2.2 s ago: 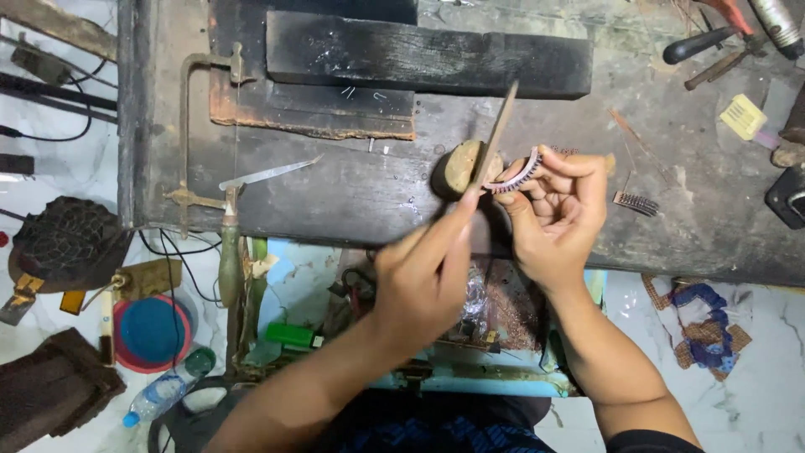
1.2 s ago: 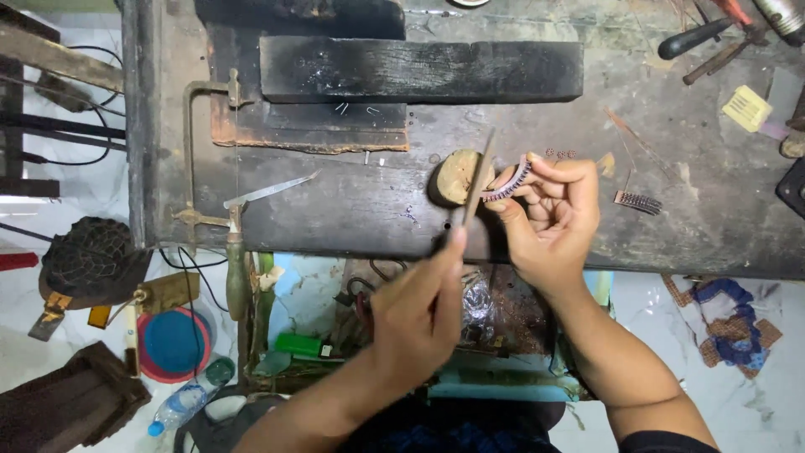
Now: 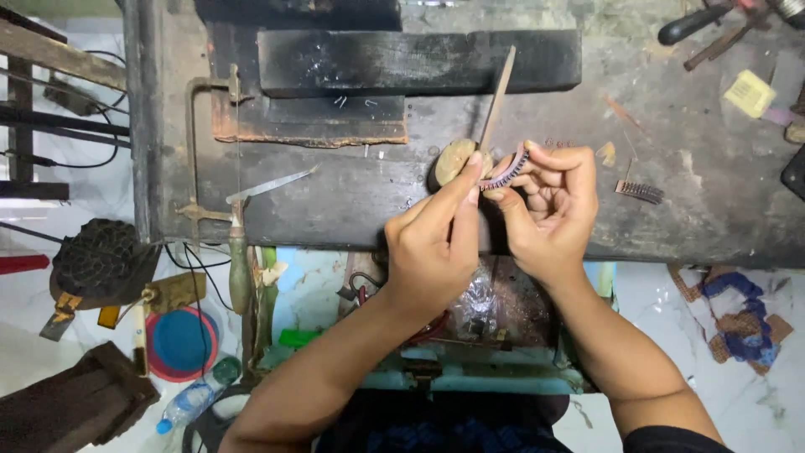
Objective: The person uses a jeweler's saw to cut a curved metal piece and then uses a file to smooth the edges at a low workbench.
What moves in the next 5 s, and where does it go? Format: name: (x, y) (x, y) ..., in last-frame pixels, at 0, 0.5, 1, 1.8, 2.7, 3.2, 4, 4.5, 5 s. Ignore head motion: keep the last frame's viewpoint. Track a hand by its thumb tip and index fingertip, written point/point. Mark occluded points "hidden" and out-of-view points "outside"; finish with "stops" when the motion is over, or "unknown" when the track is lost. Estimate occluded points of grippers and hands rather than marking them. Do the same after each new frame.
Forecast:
flat metal hand file: (492, 118) (481, 127) (472, 126) (470, 160) (468, 185) (474, 176) (462, 200) (464, 201) (472, 190)
left hand: (467, 200)/(475, 165) (458, 197)/(473, 166) (455, 206)/(457, 164) (453, 239)/(454, 200) (448, 261)/(448, 222) (455, 249)/(453, 208) (439, 276)/(444, 237) (443, 276)/(447, 235) (451, 264)/(457, 227)

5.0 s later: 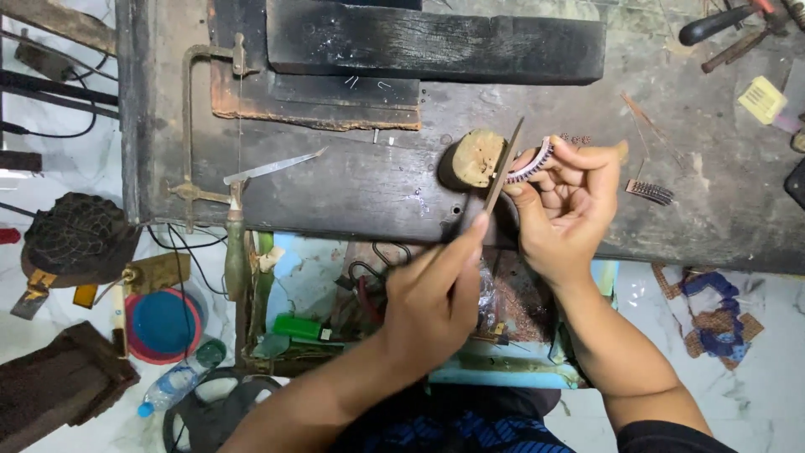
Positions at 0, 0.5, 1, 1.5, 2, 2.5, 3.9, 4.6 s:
flat metal hand file: (498, 180) (508, 162) (512, 139) (505, 125) (501, 123) (491, 137) (515, 184) (521, 183)
curved patterned metal bangle piece: (533, 166) (531, 171) (526, 172) (529, 168) (530, 166) (529, 167) (538, 256) (531, 260)
left hand: (472, 256)/(481, 218) (480, 234)/(487, 201) (480, 210)/(498, 178) (472, 209)/(481, 168) (470, 209)/(478, 166) (462, 224)/(467, 179) (489, 263)/(508, 259) (494, 269)/(511, 258)
right hand: (513, 183)/(563, 155) (513, 188)/(561, 158) (511, 181)/(555, 148) (509, 185)/(556, 151) (511, 180)/(558, 150) (512, 181)/(558, 149) (510, 266)/(564, 225) (507, 278)/(554, 231)

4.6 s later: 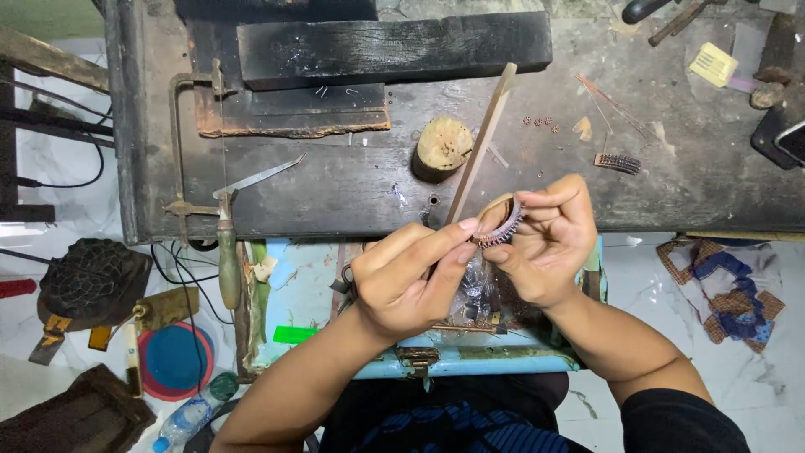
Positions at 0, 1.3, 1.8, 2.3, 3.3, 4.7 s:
flat metal hand file: (477, 154) (471, 140) (462, 137) (453, 131) (438, 192) (455, 177)
curved patterned metal bangle piece: (504, 229) (496, 212) (488, 220) (473, 205) (466, 186) (464, 187)
left hand: (467, 237)/(477, 222) (466, 218)/(469, 206) (457, 209)/(468, 205) (452, 204)/(462, 200) (425, 256)/(431, 226) (428, 231)/(445, 204)
right hand: (489, 253)/(529, 205) (487, 231)/(524, 194) (475, 234)/(518, 216) (472, 212)/(478, 181) (468, 191)/(472, 165) (465, 190)/(470, 186)

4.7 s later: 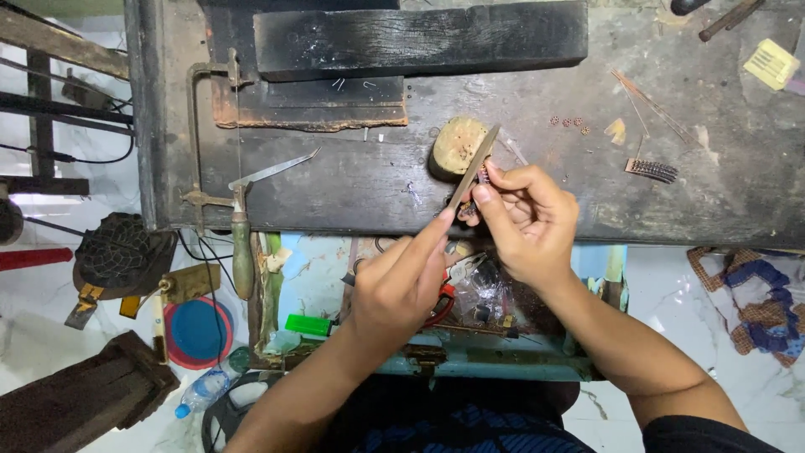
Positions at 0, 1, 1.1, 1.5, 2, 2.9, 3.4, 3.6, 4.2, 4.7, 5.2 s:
flat metal hand file: (468, 177) (473, 170) (486, 133) (474, 160) (473, 162) (459, 187) (461, 180) (475, 149) (486, 123) (480, 129) (479, 134)
left hand: (436, 234)/(455, 207) (441, 227)/(460, 200) (455, 195)/(476, 169) (440, 219)/(460, 194) (441, 220)/(461, 195) (425, 239)/(446, 218) (429, 232)/(447, 212) (441, 203)/(460, 183) (453, 182)/(473, 161) (446, 190)/(465, 170) (444, 197)/(463, 173)

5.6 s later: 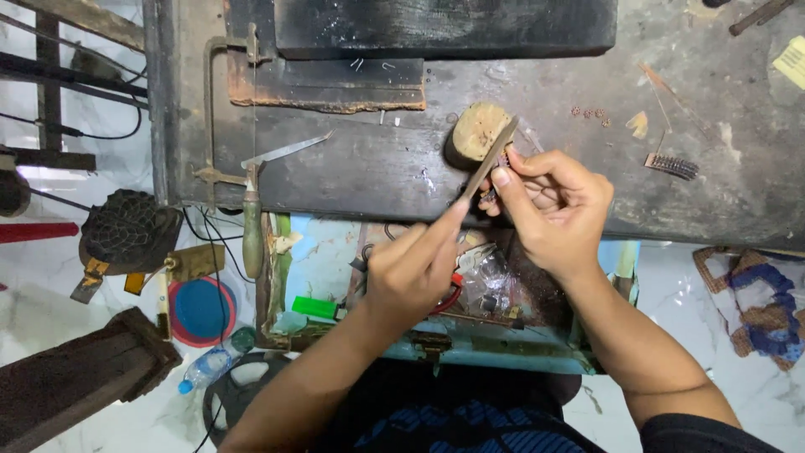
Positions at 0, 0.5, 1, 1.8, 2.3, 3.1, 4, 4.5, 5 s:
flat metal hand file: (484, 170) (486, 178) (485, 178) (523, 95) (519, 103) (496, 161) (494, 146) (491, 148) (493, 157)
left hand: (447, 223)/(472, 201) (452, 231)/(474, 211) (451, 234)/(474, 213) (485, 162)/(510, 140) (486, 169)/(508, 146) (460, 217)/(479, 194) (461, 204)/(481, 182) (456, 204)/(476, 185) (457, 211)/(477, 193)

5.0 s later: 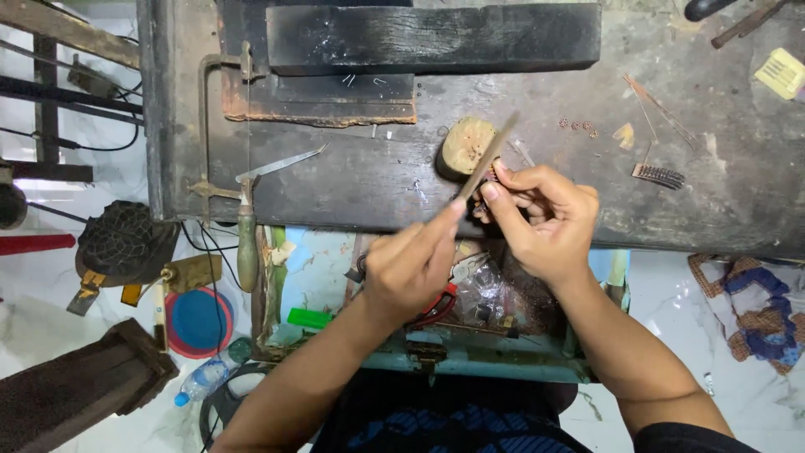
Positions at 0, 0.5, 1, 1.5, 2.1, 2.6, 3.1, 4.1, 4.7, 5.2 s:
flat metal hand file: (482, 169) (454, 154) (457, 199) (457, 142) (465, 134) (489, 118) (495, 127) (498, 128) (494, 129) (469, 93)
left hand: (447, 221)/(466, 204) (428, 210)/(440, 188) (425, 249)/(443, 229) (424, 204)/(440, 181) (426, 192)/(446, 170) (454, 186)/(451, 156) (468, 179)/(472, 155) (466, 181)/(475, 155) (462, 185)/(469, 158) (437, 166)/(442, 135)

